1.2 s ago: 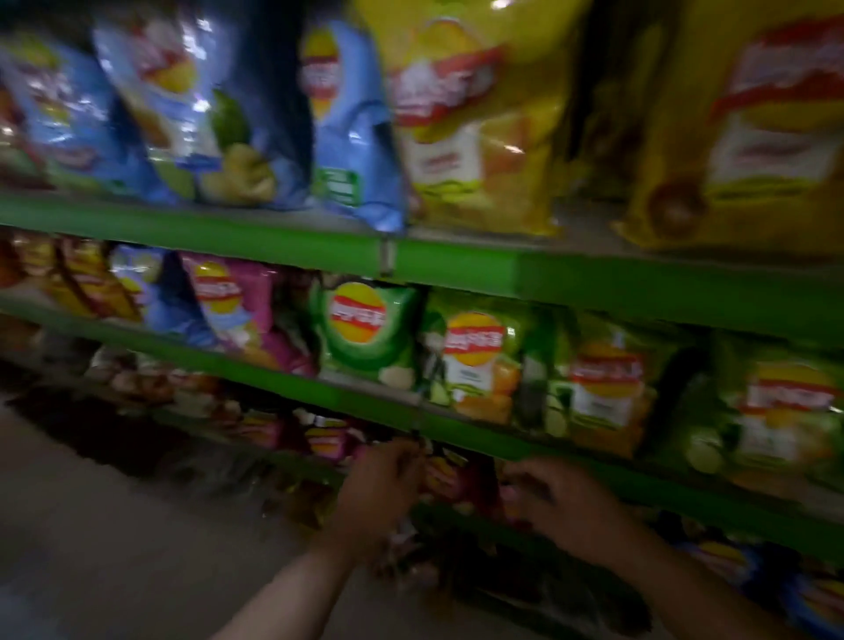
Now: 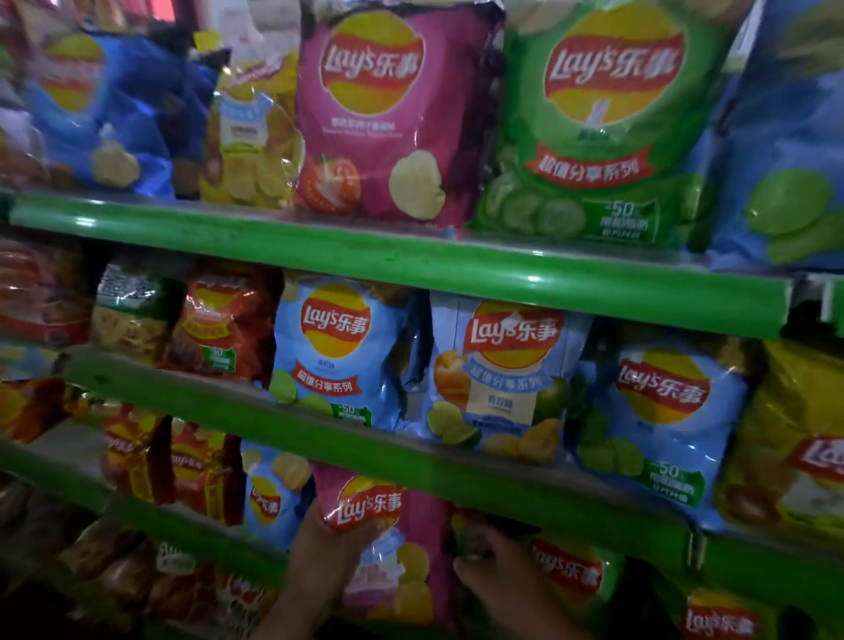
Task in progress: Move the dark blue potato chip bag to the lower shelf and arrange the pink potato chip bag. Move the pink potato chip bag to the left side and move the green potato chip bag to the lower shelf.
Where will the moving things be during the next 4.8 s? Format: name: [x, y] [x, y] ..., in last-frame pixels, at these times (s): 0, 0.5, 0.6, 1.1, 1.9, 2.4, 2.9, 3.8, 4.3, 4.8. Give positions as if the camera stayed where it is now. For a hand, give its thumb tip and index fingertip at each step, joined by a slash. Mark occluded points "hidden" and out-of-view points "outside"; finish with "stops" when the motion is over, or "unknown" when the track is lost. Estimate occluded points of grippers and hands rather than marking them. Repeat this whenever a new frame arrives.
pink Lay's chip bag with pale blue label: [382, 548] [312, 578] [285, 574] [330, 343] [501, 151] [590, 112] [586, 115] [587, 175] stops
large green Lay's cucumber chip bag: [607, 116] [607, 116] [607, 116] [607, 109] outside outside outside [441, 577] [405, 558] [421, 550]
left hand: [384, 529]/[366, 504] [310, 573]/[272, 541] [284, 572]/[249, 533] [304, 318]/[269, 287] [533, 57]/[460, 43] [639, 18]/[555, 33] [646, 54]/[512, 34] [421, 567]/[398, 487] [397, 546]/[383, 506] [408, 535]/[402, 507]
right hand: [447, 564]/[449, 532] [404, 405]/[401, 378] [438, 323]/[441, 292] [591, 96]/[661, 89] unknown

